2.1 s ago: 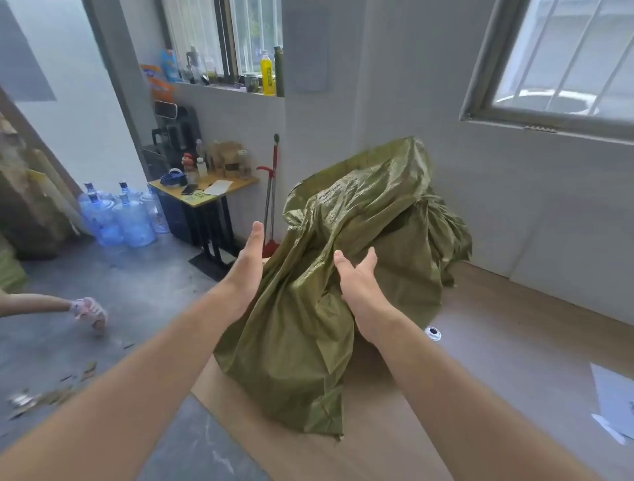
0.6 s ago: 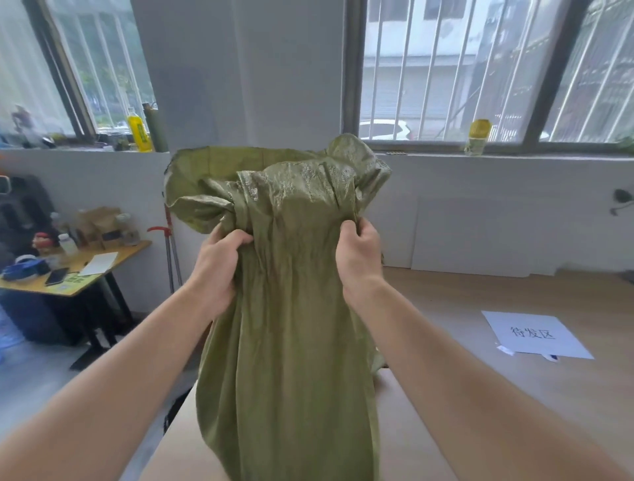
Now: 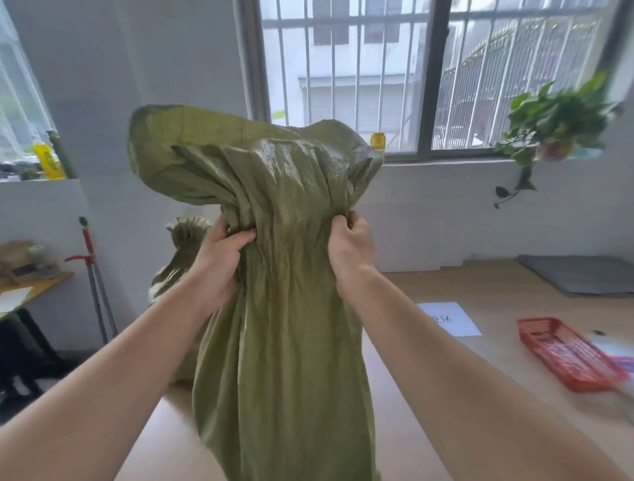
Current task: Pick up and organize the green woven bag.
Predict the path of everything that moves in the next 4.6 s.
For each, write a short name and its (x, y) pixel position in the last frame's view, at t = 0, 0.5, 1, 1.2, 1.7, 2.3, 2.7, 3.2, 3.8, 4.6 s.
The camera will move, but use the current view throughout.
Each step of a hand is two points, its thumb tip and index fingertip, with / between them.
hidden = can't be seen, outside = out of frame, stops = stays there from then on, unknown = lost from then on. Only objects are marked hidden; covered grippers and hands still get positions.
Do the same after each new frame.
green woven bag: (285, 303) (433, 282) (488, 250) (510, 247) (510, 281) (513, 258) (512, 276) (520, 280) (526, 277) (524, 284)
left hand: (255, 234)/(253, 211) (392, 225)/(386, 204) (446, 208)/(438, 188) (462, 212)/(448, 193) (450, 241)/(441, 234) (403, 214)/(398, 203) (427, 241)/(420, 241) (415, 225)/(415, 225) (452, 229)/(448, 221) (476, 223)/(459, 214)
right hand: (342, 223)/(326, 217) (470, 225)/(453, 210) (529, 205)/(519, 189) (543, 210)/(538, 195) (533, 222)/(540, 232) (580, 206)/(588, 210) (599, 209)/(582, 227) (562, 218)/(564, 207) (561, 218)/(553, 209) (534, 223)/(523, 222)

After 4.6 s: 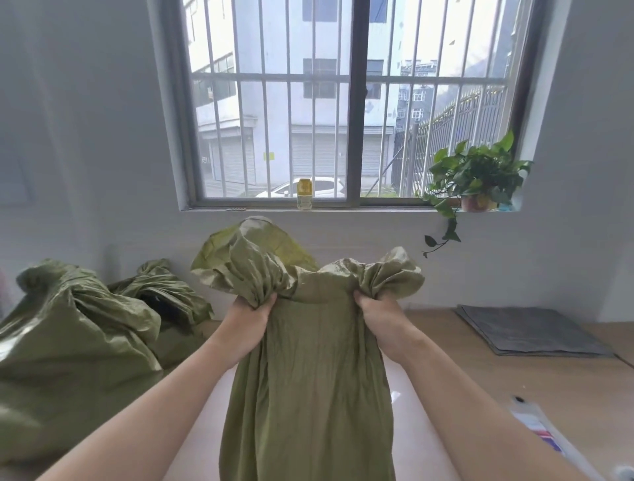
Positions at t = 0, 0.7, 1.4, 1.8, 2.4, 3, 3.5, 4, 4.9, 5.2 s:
green woven bag: (313, 362) (325, 352) (324, 349) (325, 348) (329, 348) (331, 367) (337, 381) (345, 390) (367, 431) (400, 446)
left hand: (276, 287)/(272, 274) (315, 300)/(313, 295) (313, 312)/(321, 304) (327, 314)/(330, 308) (353, 325)/(359, 308) (353, 339)/(328, 295) (351, 317)/(332, 307) (355, 342)/(359, 348) (359, 371)/(361, 386) (387, 382)/(399, 395)
right hand: (353, 286)/(346, 284) (338, 277)/(339, 265) (323, 288)/(329, 283) (331, 296)/(322, 297) (311, 286)/(312, 288) (316, 281)/(320, 276) (306, 275)/(321, 266) (313, 275)/(325, 271) (342, 304)/(351, 292) (414, 314)/(407, 317)

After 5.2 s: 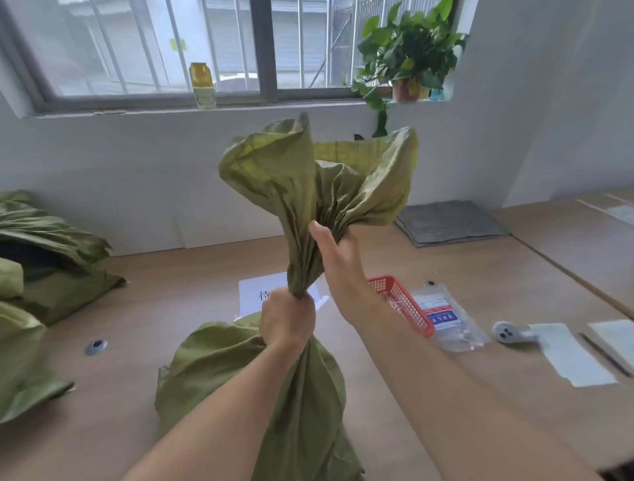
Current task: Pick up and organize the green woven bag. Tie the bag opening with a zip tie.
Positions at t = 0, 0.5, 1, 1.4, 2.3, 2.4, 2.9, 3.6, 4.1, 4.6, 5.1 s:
green woven bag: (297, 367) (336, 378) (396, 377) (398, 339) (408, 324) (406, 326) (397, 329) (324, 344) (266, 319) (229, 313) (218, 315)
white zip tie: hidden hidden hidden hidden hidden hidden (471, 351) (346, 290) (275, 266) (242, 252) (232, 251)
left hand: (291, 302)/(303, 313) (357, 303)/(361, 314) (414, 305)/(417, 315) (442, 315)/(442, 323) (450, 312)/(445, 321) (449, 312)/(443, 321) (437, 309)/(437, 318) (328, 281)/(326, 291) (264, 257)/(276, 260) (232, 248)/(231, 252) (225, 254)/(226, 257)
right hand: (308, 226)/(303, 230) (421, 306)/(412, 312) (470, 332)/(459, 333) (493, 345)/(484, 346) (484, 350)/(477, 344) (484, 352)/(477, 350) (490, 368)/(485, 365) (348, 297)/(341, 300) (283, 273)/(282, 273) (255, 254)/(252, 256) (250, 245)/(243, 251)

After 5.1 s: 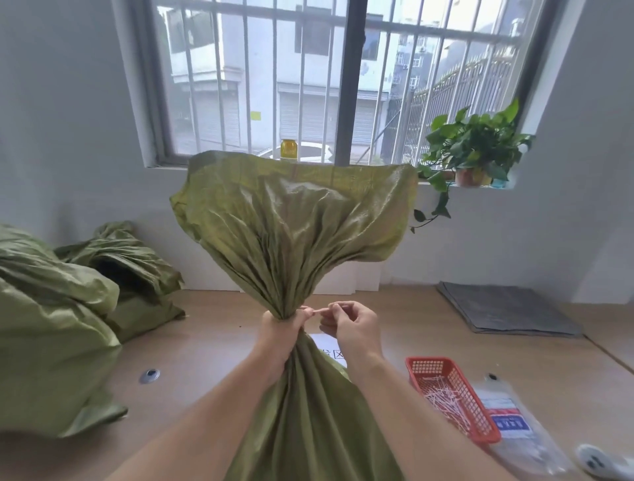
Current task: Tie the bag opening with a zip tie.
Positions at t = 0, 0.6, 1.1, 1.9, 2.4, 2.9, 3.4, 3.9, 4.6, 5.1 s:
green woven bag: (299, 372) (310, 369) (311, 368) (315, 383) (316, 392) (320, 393) (318, 390) (318, 389) stops
white zip tie: (319, 310) (319, 321) hidden hidden (317, 331) (325, 315) (325, 326) (332, 325) (324, 323) (323, 320)
left hand: (312, 312)/(315, 316) (298, 294)/(327, 317) (290, 302)/(332, 332) (294, 316)/(315, 318) (316, 343)/(323, 334) (319, 323)/(327, 312) (323, 332)/(328, 328) (328, 330)/(334, 325) (318, 327)/(321, 325) (314, 326)/(319, 324)
right hand: (336, 307)/(328, 312) (325, 323)/(320, 326) (319, 329)/(322, 336) (322, 324)/(332, 325) (332, 323)/(340, 328) (333, 326)/(329, 322) (337, 327)/(337, 330) (331, 336)/(324, 328) (330, 331)/(325, 322) (332, 328)/(327, 317)

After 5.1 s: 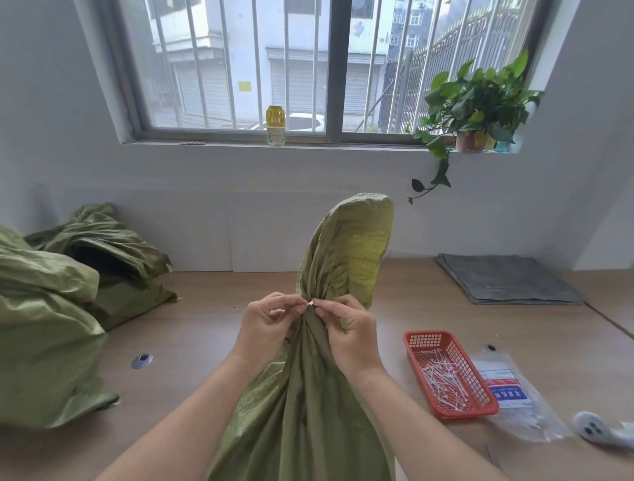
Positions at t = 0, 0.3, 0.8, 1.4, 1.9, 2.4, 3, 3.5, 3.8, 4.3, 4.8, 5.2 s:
green woven bag: (307, 372) (309, 371) (310, 372) (309, 374) (308, 380) (310, 380) (309, 386) (313, 385) (311, 382) (305, 383) (305, 374) (304, 371)
white zip tie: (310, 303) (312, 305) (314, 309) (312, 309) (314, 313) (312, 314) (313, 316) (316, 320) (319, 320) (312, 317) stops
left hand: (301, 310)/(306, 308) (303, 310)/(308, 308) (304, 312)/(310, 310) (303, 315)/(307, 313) (307, 320)/(311, 318) (308, 320)/(307, 319) (306, 323)/(310, 323) (310, 326)/(315, 328) (316, 326)/(318, 326) (304, 311)/(304, 319) (287, 305)/(289, 314) (312, 303)/(301, 326)
right hand: (321, 311)/(314, 300) (321, 312)/(314, 302) (321, 314)/(316, 305) (324, 316)/(315, 308) (322, 319)/(316, 310) (319, 318)/(314, 311) (320, 319)/(314, 314) (317, 323)/(317, 315) (321, 324)/(319, 320) (313, 325)/(310, 318) (317, 320)/(317, 315) (310, 320)/(310, 311)

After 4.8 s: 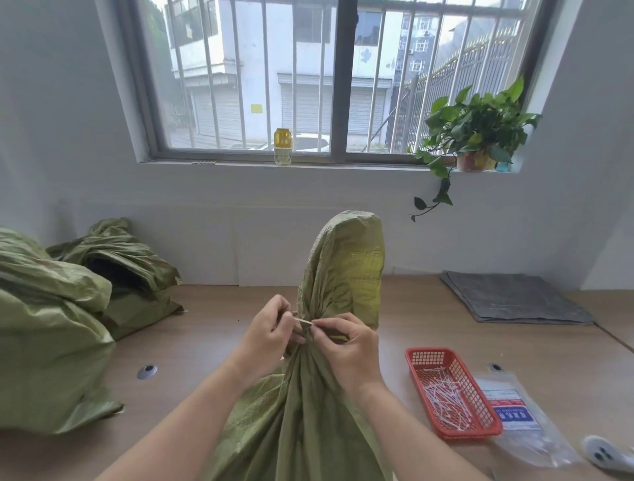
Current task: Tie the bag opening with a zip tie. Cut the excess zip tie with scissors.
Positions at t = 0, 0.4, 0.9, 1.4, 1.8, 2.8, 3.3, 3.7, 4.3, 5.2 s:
green woven bag: (302, 382) (300, 383) (306, 383) (307, 386) (307, 385) (307, 387) (310, 394) (311, 420) (279, 408) (279, 408)
white zip tie: (304, 321) (306, 322) (312, 322) (318, 324) (314, 326) (316, 319) (314, 320) (334, 326) (368, 337) hidden
red-handled scissors: (494, 474) (494, 474) (494, 474) (494, 474) (494, 474) (494, 474) (494, 474) (494, 474) (494, 474) outside
left hand: (286, 314)/(288, 322) (309, 313)/(299, 334) (310, 314)/(305, 334) (312, 316)/(310, 335) (310, 311)/(303, 339) (297, 313)/(300, 322) (302, 309)/(302, 317) (353, 338)/(361, 339) (503, 417)/(506, 397) (506, 466)/(497, 455)
right hand: (314, 330)/(314, 324) (307, 329)/(307, 320) (314, 329)/(318, 326) (316, 330)/(321, 326) (317, 334)/(321, 328) (321, 329)/(322, 327) (338, 329)/(336, 318) (387, 351)/(377, 341) (537, 442)/(520, 431) outside

